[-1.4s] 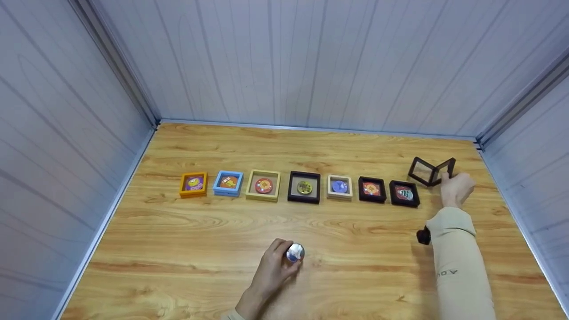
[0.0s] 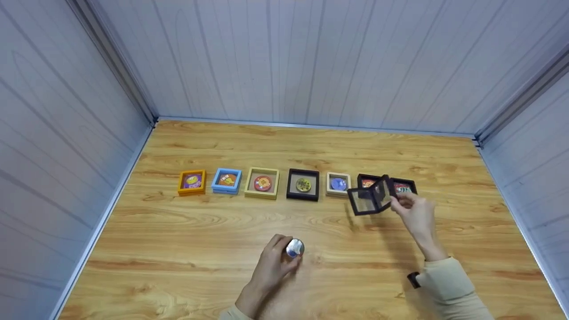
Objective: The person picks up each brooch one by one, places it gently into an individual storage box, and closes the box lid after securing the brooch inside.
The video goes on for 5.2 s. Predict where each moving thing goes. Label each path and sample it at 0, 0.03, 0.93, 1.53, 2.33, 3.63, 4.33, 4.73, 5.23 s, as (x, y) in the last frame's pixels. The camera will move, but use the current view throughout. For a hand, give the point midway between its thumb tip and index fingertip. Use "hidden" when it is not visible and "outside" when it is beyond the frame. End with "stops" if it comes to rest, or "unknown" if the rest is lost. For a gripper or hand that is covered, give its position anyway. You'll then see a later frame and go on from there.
dark brown hinged display box: (371, 197) (367, 199) (332, 232) (329, 238) stops
round blue and orange brooch: (295, 248) (295, 248) (300, 248) (304, 245) (324, 240) stops
left hand: (295, 247) (295, 247) (299, 246) (303, 244) (322, 239) (313, 239) stops
right hand: (390, 197) (388, 198) (347, 228) (342, 232) (342, 232) (342, 228) (335, 231) (323, 241) (317, 251)

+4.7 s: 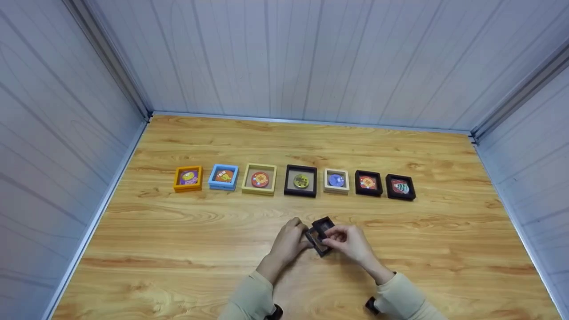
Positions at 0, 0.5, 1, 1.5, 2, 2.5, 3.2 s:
dark brown hinged display box: (323, 236) (323, 234) (325, 234) (345, 234) (384, 227) (422, 220) (433, 199)
round blue and orange brooch: (323, 237) (324, 236) (325, 235) (345, 234) (384, 228) (422, 220) (433, 199)
left hand: (308, 237) (309, 238) (307, 234) (291, 226) (267, 224) (249, 224) (245, 225)
right hand: (321, 237) (315, 247) (320, 247) (349, 243) (388, 236) (426, 229) (438, 207)

